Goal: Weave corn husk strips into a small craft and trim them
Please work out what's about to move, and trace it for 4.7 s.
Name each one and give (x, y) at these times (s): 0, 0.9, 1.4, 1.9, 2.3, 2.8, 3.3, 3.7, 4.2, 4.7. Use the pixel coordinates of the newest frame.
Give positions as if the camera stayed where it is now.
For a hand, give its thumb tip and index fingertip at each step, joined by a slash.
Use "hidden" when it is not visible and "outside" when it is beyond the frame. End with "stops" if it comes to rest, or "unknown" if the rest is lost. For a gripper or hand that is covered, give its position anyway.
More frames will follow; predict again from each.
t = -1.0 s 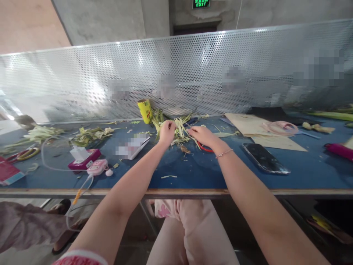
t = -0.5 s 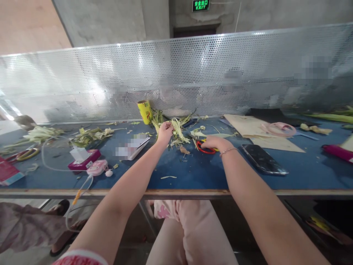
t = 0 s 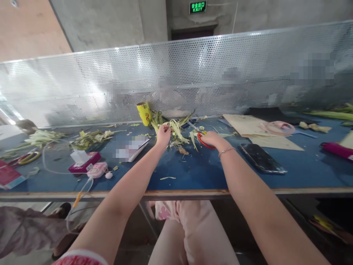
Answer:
red and yellow handled scissors: (200, 134) (187, 132) (186, 131) (186, 132) (186, 131) (185, 131) (185, 131) (184, 131) (187, 133) (188, 132)
small woven corn husk piece: (169, 127) (170, 129) (173, 130) (174, 130) (175, 130) (176, 130) (176, 130) (174, 131) stops
right hand: (199, 137)/(202, 140) (185, 138)/(190, 130) (185, 137)/(190, 129) (186, 137)/(189, 129) (185, 137)/(189, 132) (182, 138)/(190, 136) (184, 137)/(191, 135) (184, 138)/(191, 134) stops

